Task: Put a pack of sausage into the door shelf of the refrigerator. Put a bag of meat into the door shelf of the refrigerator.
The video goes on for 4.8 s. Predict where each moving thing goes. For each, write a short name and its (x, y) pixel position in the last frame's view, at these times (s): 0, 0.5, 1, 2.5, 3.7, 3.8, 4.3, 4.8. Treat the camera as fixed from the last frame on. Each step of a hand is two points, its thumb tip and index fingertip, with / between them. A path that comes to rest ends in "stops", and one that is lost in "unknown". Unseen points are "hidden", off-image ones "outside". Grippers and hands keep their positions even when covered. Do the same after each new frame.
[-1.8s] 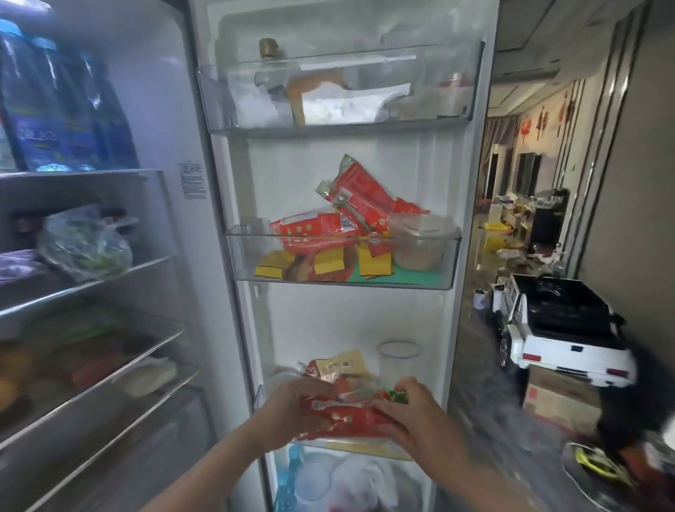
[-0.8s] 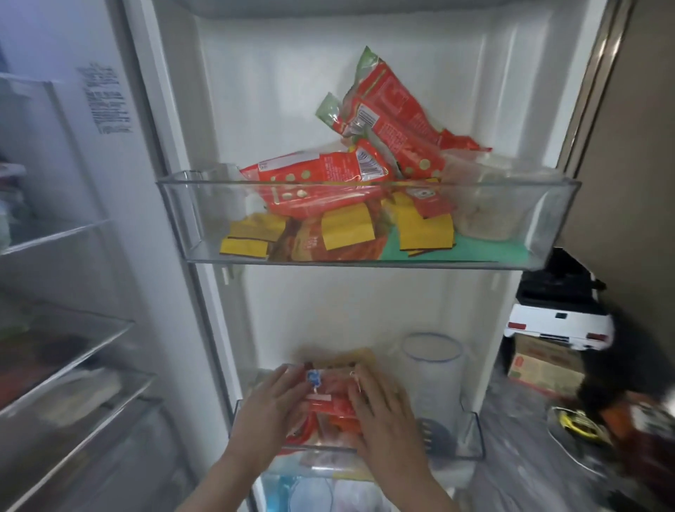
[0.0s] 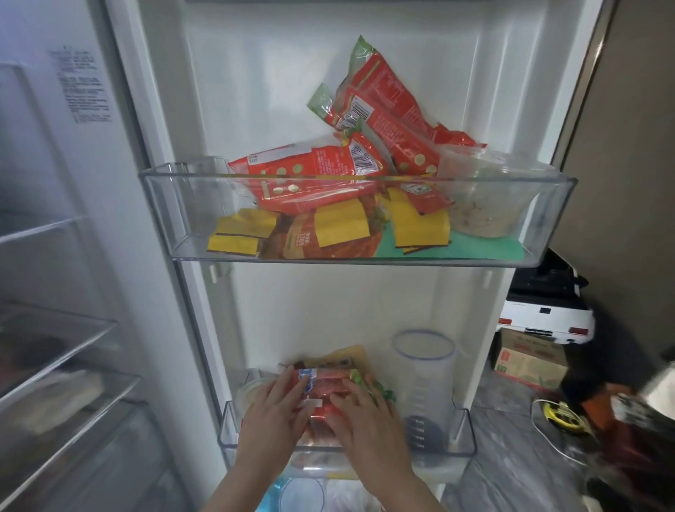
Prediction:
red sausage pack: (325, 393) (325, 396) (324, 410) hidden hidden hidden hidden hidden
left hand: (314, 403)/(308, 384) (313, 419)/(309, 391) (318, 439)/(306, 391) unknown
right hand: (328, 409)/(328, 398) (339, 434)/(345, 391) (347, 429)/(356, 381) unknown

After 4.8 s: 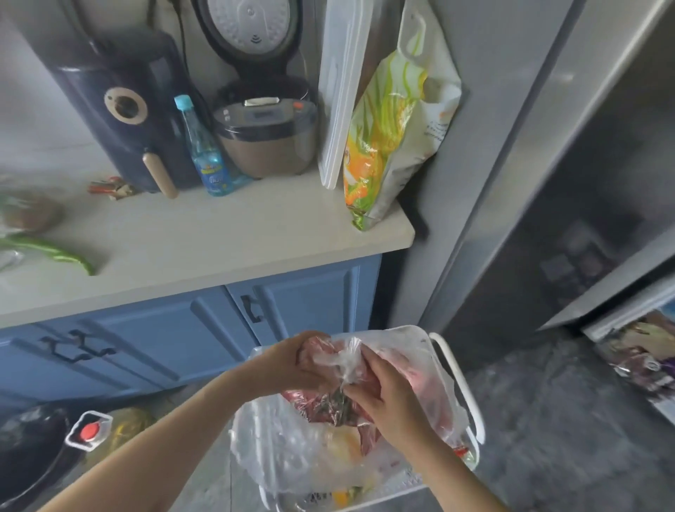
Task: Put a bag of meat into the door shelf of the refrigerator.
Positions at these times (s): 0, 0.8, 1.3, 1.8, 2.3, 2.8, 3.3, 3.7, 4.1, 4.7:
knotted bag of meat with green bits: (332, 380) outside outside outside outside hidden hidden hidden outside hidden
left hand: (329, 389)/(330, 340) outside outside outside outside outside unknown
right hand: (343, 389)/(354, 346) outside outside outside outside outside unknown

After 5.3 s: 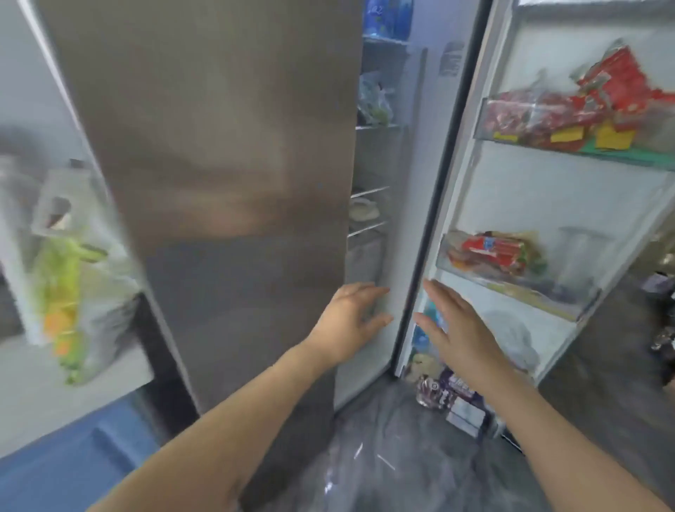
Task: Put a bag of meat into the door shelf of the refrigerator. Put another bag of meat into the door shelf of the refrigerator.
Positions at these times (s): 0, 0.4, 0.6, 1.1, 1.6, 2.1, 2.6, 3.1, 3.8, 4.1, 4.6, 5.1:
clear bag of dark red meat: hidden hidden outside outside outside outside outside outside outside outside outside (306, 478)
left hand: (389, 317)/(385, 289) (132, 451)/(135, 419) outside/(25, 480) outside outside outside outside outside outside outside outside outside/(328, 371)
right hand: (415, 313)/(423, 278) (141, 494)/(170, 417) outside/(49, 472) outside outside outside outside outside outside outside outside (299, 498)/(332, 359)

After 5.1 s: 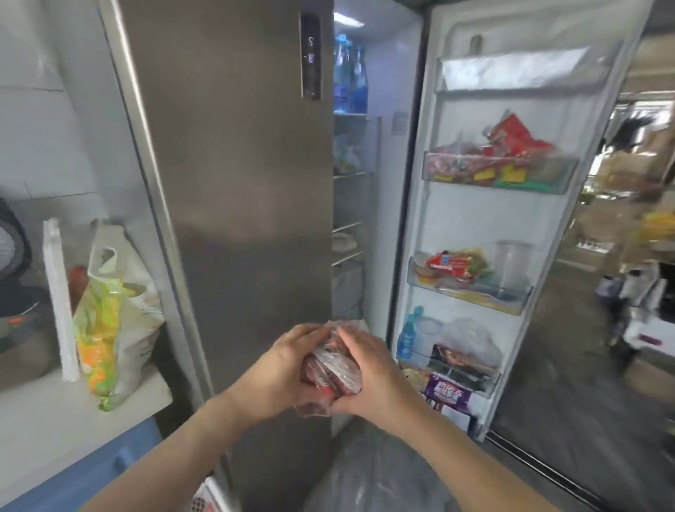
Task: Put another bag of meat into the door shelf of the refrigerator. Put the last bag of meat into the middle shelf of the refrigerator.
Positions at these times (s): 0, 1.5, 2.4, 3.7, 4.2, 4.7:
clear bag of dark red meat: (330, 372) (515, 126) (508, 135) hidden hidden hidden
left hand: (337, 404)/(335, 327) (514, 142)/(521, 114) (501, 146)/(508, 118) (294, 330)/(287, 299) (54, 509)/(55, 471) outside
right hand: (324, 404)/(337, 319) (511, 144)/(518, 115) (516, 132)/(526, 114) (311, 319)/(318, 283) outside/(83, 446) outside

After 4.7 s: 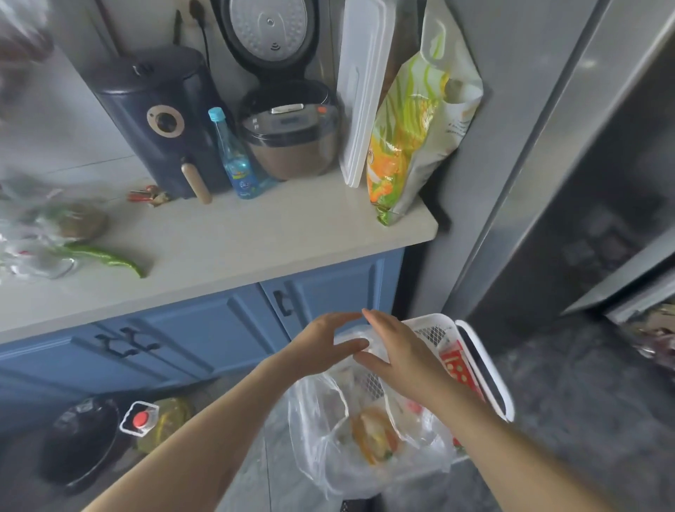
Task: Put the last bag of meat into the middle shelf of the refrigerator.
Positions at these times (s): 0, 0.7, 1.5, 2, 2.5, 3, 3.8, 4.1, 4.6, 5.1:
small bag of pink meat: (413, 403) (413, 403) (415, 385) (411, 388) (387, 405) (380, 403) (363, 401) (363, 392) (447, 390) outside
large translucent plastic shopping bag: (364, 422) (366, 401) (384, 398) (385, 409) (375, 401) (370, 406) (374, 403) (375, 431) stops
left hand: (367, 338)/(363, 309) (361, 429)/(358, 408) (397, 387)/(421, 342) (397, 392)/(411, 351) (390, 421)/(396, 368) (367, 417)/(384, 369) (348, 412)/(366, 355) (336, 424)/(356, 356) (415, 395)/(450, 314) outside
right hand: (355, 351)/(365, 306) (392, 426)/(396, 390) (406, 404)/(412, 363) unknown

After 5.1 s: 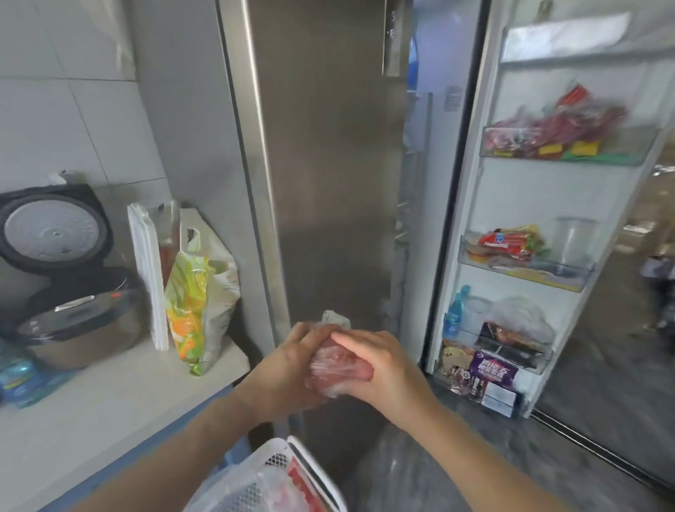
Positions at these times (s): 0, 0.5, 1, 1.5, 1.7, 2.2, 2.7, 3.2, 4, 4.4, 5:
small bag of pink meat: (337, 364) (426, 258) (460, 212) (438, 191) (423, 188) (399, 141) (377, 145) stops
left hand: (338, 396)/(342, 323) (420, 275)/(430, 231) (461, 222)/(459, 194) (449, 193)/(434, 177) (432, 192)/(420, 176) (405, 150)/(395, 127) (381, 150)/(373, 128) (378, 150)/(368, 127) (410, 149)/(402, 128) (452, 160)/(443, 137) (524, 184)/(504, 159)
right hand: (327, 386)/(330, 330) (429, 281)/(425, 235) (463, 223)/(458, 197) (439, 201)/(434, 183) (424, 198)/(419, 182) (404, 149)/(398, 135) (384, 146)/(376, 137) (380, 148)/(374, 135) (412, 151)/(412, 132) (458, 159)/(458, 138) (522, 183)/(518, 159)

